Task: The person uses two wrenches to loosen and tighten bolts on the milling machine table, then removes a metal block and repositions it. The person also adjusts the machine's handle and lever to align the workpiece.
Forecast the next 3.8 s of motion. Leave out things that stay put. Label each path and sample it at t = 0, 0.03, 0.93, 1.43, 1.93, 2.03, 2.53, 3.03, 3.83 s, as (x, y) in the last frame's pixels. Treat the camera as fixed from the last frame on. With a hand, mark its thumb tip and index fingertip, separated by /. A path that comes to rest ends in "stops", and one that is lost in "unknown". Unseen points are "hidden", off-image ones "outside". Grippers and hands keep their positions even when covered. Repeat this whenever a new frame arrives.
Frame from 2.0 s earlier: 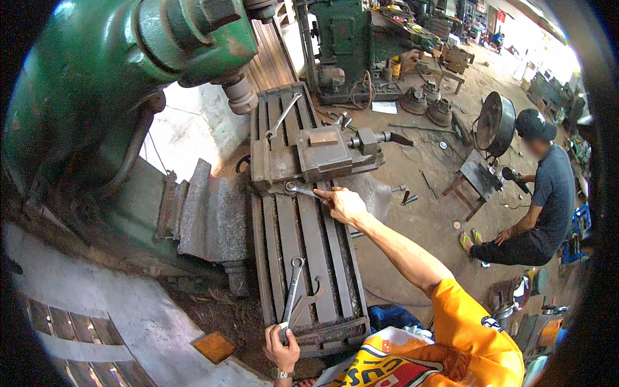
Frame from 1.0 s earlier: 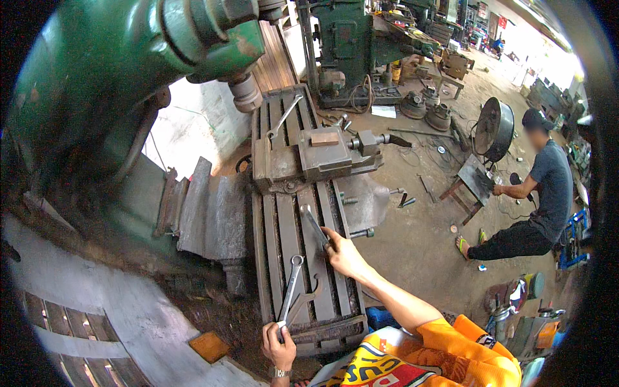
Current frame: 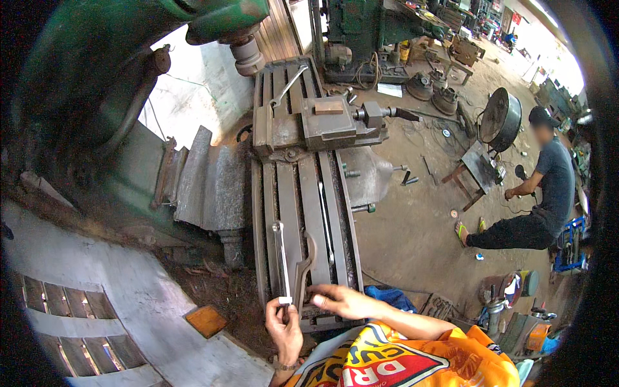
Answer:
dark hook spanner: (303, 271) (303, 268) (309, 200) (299, 184) (308, 198) (302, 183) (317, 250) (298, 180) (312, 232)
small pale metal block: (285, 300) (287, 298) (278, 292) stops
left hand: (292, 308)/(284, 301) (294, 306)/(286, 299) (281, 300)/(274, 294) stops
right hand: (316, 297)/(313, 289) (311, 303)/(307, 296) (319, 230)/(317, 195) (295, 206)/(301, 184) (315, 231)/(317, 203) (308, 209)/(311, 188) (332, 276)/(333, 244) (291, 210)/(293, 193) (319, 258)/(319, 251)

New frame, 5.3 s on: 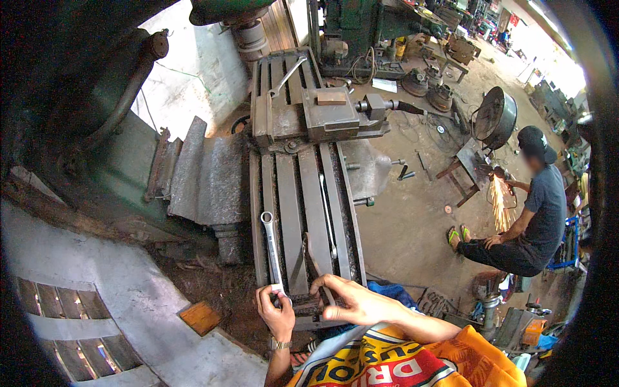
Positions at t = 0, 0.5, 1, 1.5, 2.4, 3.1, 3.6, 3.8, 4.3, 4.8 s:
dark hook spanner: (313, 268) (321, 241) (289, 191) (292, 187) (296, 200) (299, 192) (310, 205) (318, 253) (322, 221) (315, 229)
right hand: (317, 317)/(314, 284) (333, 224)/(326, 243) (272, 208)/(287, 215) (271, 209)/(283, 216) (270, 232)/(280, 233) (277, 222)/(293, 229) (304, 225)/(316, 234) (312, 278)/(331, 288) (325, 229)/(336, 239) (312, 242)/(330, 253)

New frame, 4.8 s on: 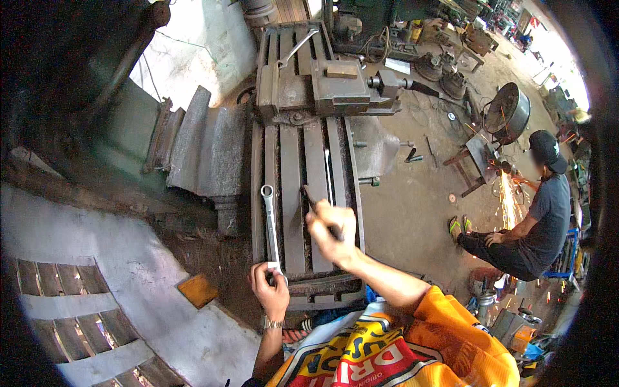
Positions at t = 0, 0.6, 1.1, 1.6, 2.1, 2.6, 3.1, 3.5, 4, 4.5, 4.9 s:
dark hook spanner: (316, 207) (321, 228) (324, 242) (327, 259) (327, 247) (327, 231) (310, 148) (334, 259) (359, 269) (358, 267) (352, 265)
small pale metal block: (274, 265) (274, 266) (275, 266) (275, 265) (275, 264) (274, 264) (274, 264) (272, 266) (301, 138) (297, 130) (298, 130)
left hand: (276, 273)/(272, 267) (277, 273)/(272, 267) (278, 273)/(273, 267) (277, 273)/(273, 266) (277, 273)/(273, 267) (277, 272)/(273, 266) (277, 271)/(273, 267) (276, 275)/(270, 270) (295, 134)/(301, 139) (295, 125)/(297, 132) (294, 126)/(295, 131)
right hand: (312, 221)/(330, 234) (326, 237)/(340, 249) (332, 253)/(346, 265) (326, 271)/(339, 280) (334, 257)/(345, 268) (336, 230)/(344, 241) (303, 154)/(317, 163) (341, 267)/(353, 274) (389, 250)/(394, 269) (383, 243)/(392, 261) (376, 238)/(386, 256)

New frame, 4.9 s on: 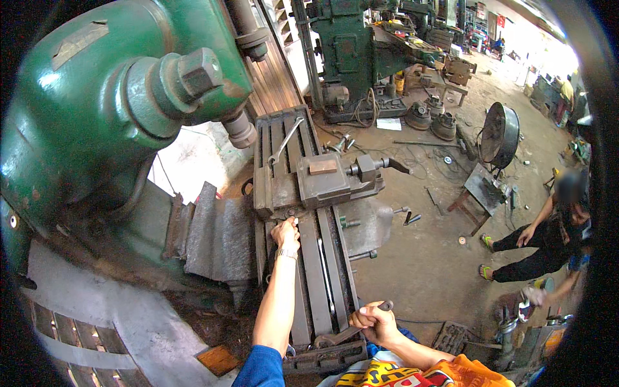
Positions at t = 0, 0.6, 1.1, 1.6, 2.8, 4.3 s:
dark hook spanner: (346, 334) (348, 326) (351, 248) (321, 224) (312, 221) (316, 231)
small pale metal block: (295, 221) (297, 222) (260, 239) (237, 297) (251, 292) (242, 302)
left hand: (292, 217)/(293, 222) (293, 218)/(293, 223) (270, 252)/(263, 241) (242, 302)/(238, 297) (257, 300)/(251, 289) (250, 308)/(242, 302)
right hand: (365, 310)/(378, 322) (373, 299)/(385, 314) (396, 231)/(393, 250) (365, 213)/(360, 231) (338, 215)/(336, 230) (336, 251)/(333, 242)

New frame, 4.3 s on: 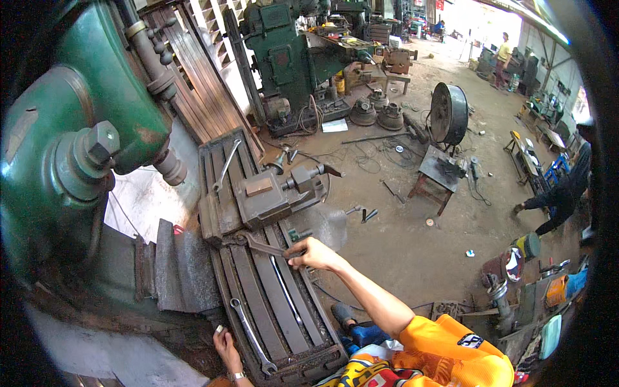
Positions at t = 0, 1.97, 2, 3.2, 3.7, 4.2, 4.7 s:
dark hook spanner: (267, 249) (255, 252) (256, 253) (252, 251) (249, 248) (263, 246) (264, 245)
small pale metal block: (219, 329) hidden hidden hidden hidden (236, 356) (241, 359)
left hand: (227, 334)/(220, 328) (246, 362)/(235, 357) (246, 362)/(235, 358) (243, 364)/(235, 358) (244, 359)/(236, 353) (247, 361)/(237, 355) (252, 363)/(242, 360)
right hand: (290, 264)/(287, 257) (265, 266)/(259, 248) (265, 267)/(259, 249) (262, 268)/(258, 250) (262, 266)/(250, 244) (271, 261)/(262, 246) (279, 252)/(267, 237)

